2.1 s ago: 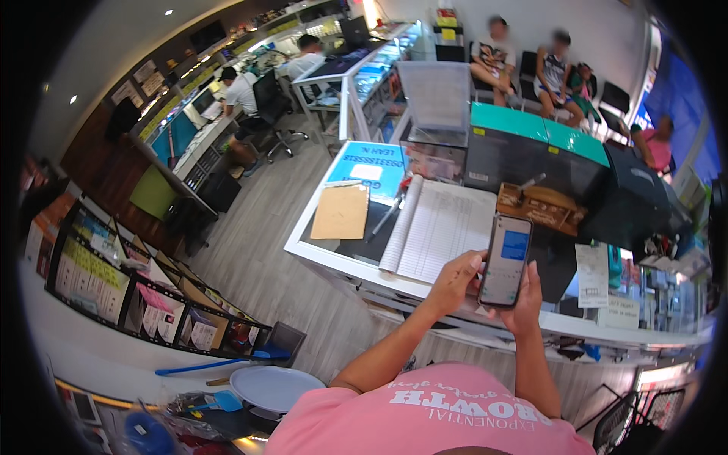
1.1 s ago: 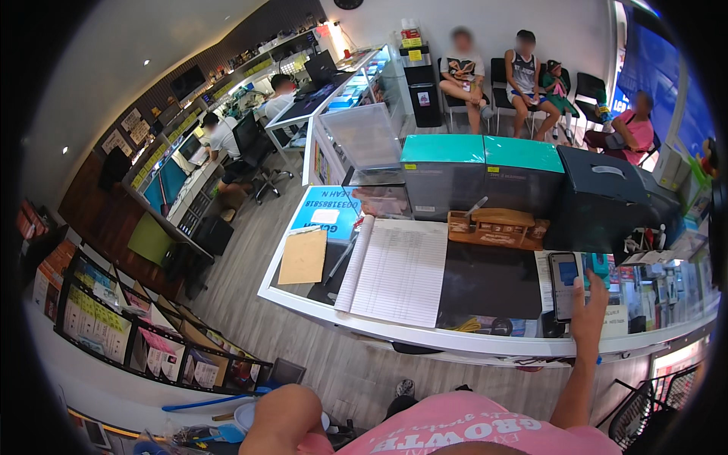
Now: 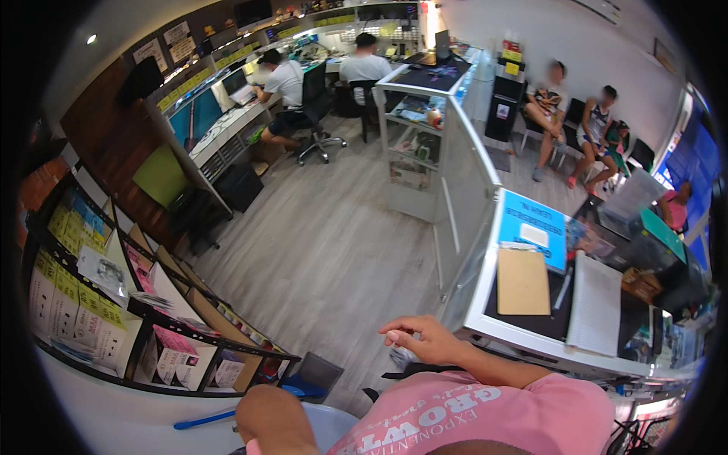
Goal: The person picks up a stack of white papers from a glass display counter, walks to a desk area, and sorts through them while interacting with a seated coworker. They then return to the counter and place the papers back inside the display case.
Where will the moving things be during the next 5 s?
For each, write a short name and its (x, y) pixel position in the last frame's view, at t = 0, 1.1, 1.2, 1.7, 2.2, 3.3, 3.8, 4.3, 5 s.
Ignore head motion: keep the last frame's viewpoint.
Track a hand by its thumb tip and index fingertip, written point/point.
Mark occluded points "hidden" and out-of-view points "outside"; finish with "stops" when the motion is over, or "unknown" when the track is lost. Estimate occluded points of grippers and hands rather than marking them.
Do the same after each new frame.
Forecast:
left hand: outside (275, 328)/(301, 404) (316, 390)/outside (600, 395)/(590, 410) (629, 432)/(622, 434) (653, 409)/(644, 410) (658, 412)/(650, 414) (658, 411)/(651, 412) unknown
right hand: (393, 335)/(384, 331) (454, 338)/(457, 322) (483, 391)/(494, 364) (581, 454)/(597, 422) unknown

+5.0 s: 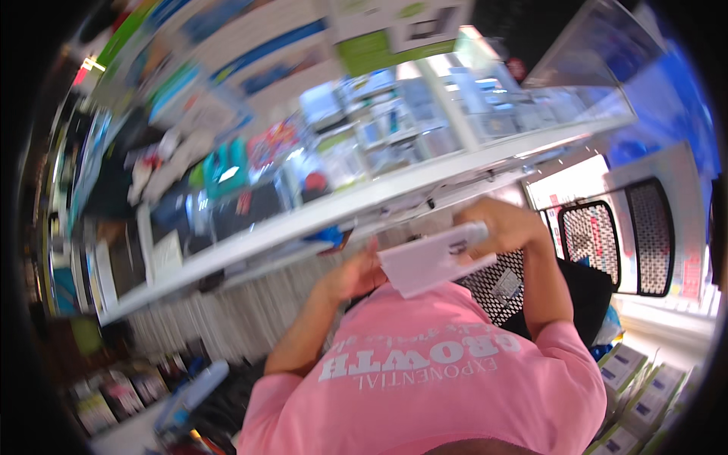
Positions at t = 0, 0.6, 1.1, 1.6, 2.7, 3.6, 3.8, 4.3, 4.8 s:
stack of white sleeves with pale blue phone backs: (436, 259) (185, 362) (160, 372) (132, 366) (92, 333) (74, 279) (72, 263) (71, 233) (71, 218)
left hand: (373, 237)/(409, 247) (179, 370)/(182, 342) (157, 381)/(158, 369) (130, 371)/(133, 366) (89, 338)/(92, 332) (70, 283)/(74, 279) (68, 266)/(71, 262) (68, 236)/(72, 233) (67, 219)/(71, 217)
right hand: (470, 263)/(464, 243) (159, 345)/(160, 330) (154, 360)/(156, 354) (126, 354)/(131, 351) (91, 326)/(95, 326) (75, 272)/(77, 271) (74, 253)/(76, 251) (71, 230)/(74, 227) (71, 211)/(75, 208)

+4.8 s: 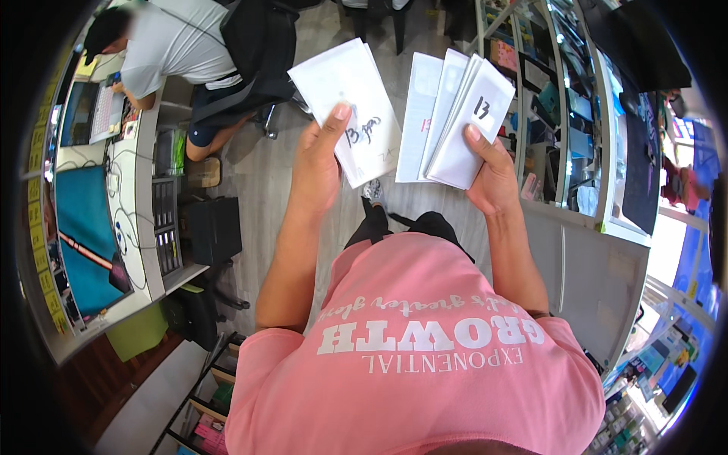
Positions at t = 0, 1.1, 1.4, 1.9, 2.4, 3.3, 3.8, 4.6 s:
stack of white sleeves with pale blue phone backs: (375, 116) (548, 142) (527, 116) (485, 102) (490, 96) (604, 187) (562, 384) (557, 435)
left hand: (339, 105)/(362, 107) (554, 155)/(548, 146) (536, 130)/(531, 123) (491, 115)/(499, 105) (497, 114)/(501, 106) (589, 205)/(581, 188) (553, 395)/(558, 380) (558, 440)/(557, 437)
right hand: (471, 129)/(453, 111) (611, 181)/(594, 162) (619, 192)/(605, 167) (597, 169)/(572, 126) (565, 144)/(552, 133) (610, 224)/(613, 210) (545, 406)/(556, 393) (523, 454)/(525, 448)

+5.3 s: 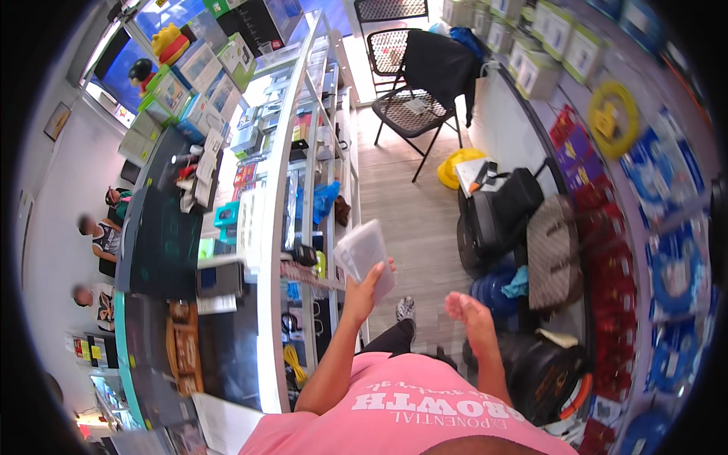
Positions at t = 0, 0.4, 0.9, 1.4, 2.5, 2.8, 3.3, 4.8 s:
stack of white sleeves with pale blue phone backs: (365, 259) (301, 132) (279, 87) (283, 67) (278, 102) (306, 188) outside hidden
stack of white sleeves with grey phone backs: hidden hidden hidden hidden (306, 57) (290, 161) outside hidden
pinkish-white sleeve with two small stickers: hidden hidden hidden hidden hidden (271, 160) outside hidden
left hand: (381, 263)/(384, 257) (319, 128)/(321, 131) (289, 79)/(287, 93) (291, 60)/(287, 78) (281, 92)/(264, 113) (306, 157)/(292, 194) (411, 454)/outside unknown
right hand: (465, 297)/(451, 297) (416, 128)/(415, 133) (313, 70)/(316, 69) (280, 74)/(286, 73) (320, 51)/(306, 66) (297, 134)/(278, 159) (345, 446)/(368, 452) unknown

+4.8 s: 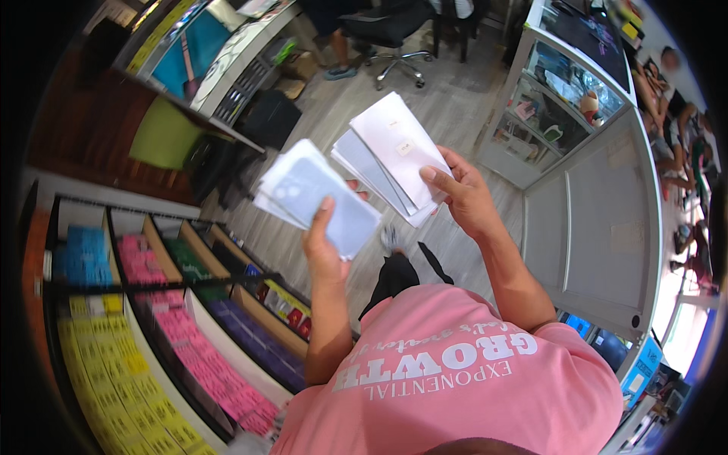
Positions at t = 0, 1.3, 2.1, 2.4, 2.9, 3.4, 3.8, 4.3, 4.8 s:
stack of white sleeves with pale blue phone backs: (316, 198) outside outside outside outside outside outside outside outside
stack of white sleeves with grey phone backs: (387, 165) outside outside outside outside outside outside outside outside
pinkish-white sleeve with two small stickers: (402, 148) outside outside outside outside outside outside outside outside
left hand: (329, 199)/(336, 182) outside outside outside outside outside outside outside outside
right hand: (429, 166)/(421, 151) outside outside outside outside outside outside outside outside

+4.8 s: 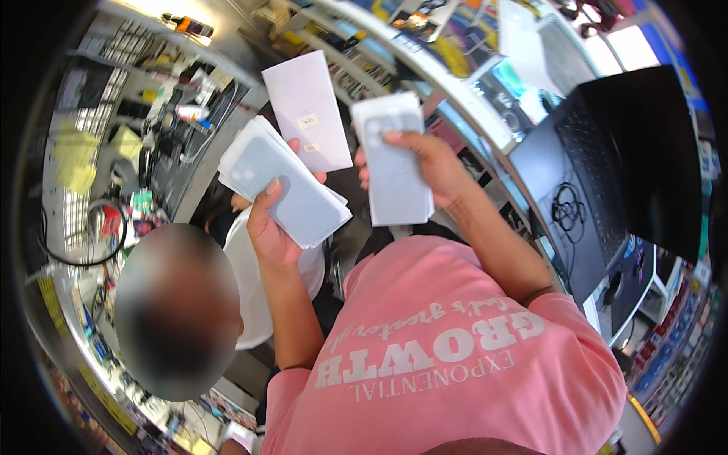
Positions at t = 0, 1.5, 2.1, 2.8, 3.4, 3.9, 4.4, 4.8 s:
stack of white sleeves with pale blue phone backs: (284, 182) (370, 207) (357, 211) (361, 210) (368, 212) (368, 205) (362, 213) (299, 231)
stack of white sleeves with grey phone backs: (394, 159) (413, 157) (390, 160) (396, 178) (406, 183) (408, 184) (404, 197) (421, 180)
pinkish-white sleeve with two small stickers: (308, 111) (472, 74) stops
left hand: (276, 184)/(280, 144) (378, 209)/(381, 194) (369, 215)/(368, 195) (371, 209)/(377, 198) (375, 213)/(385, 209) (370, 205)/(386, 192) (355, 216)/(377, 201) (285, 238)/(296, 195)
right hand: (392, 133)/(364, 140) (424, 124)/(389, 130) (383, 139)/(364, 150) (390, 152)/(369, 166) (398, 162)/(377, 174) (405, 152)/(377, 163) (400, 169)/(373, 178) (455, 131)/(382, 147)

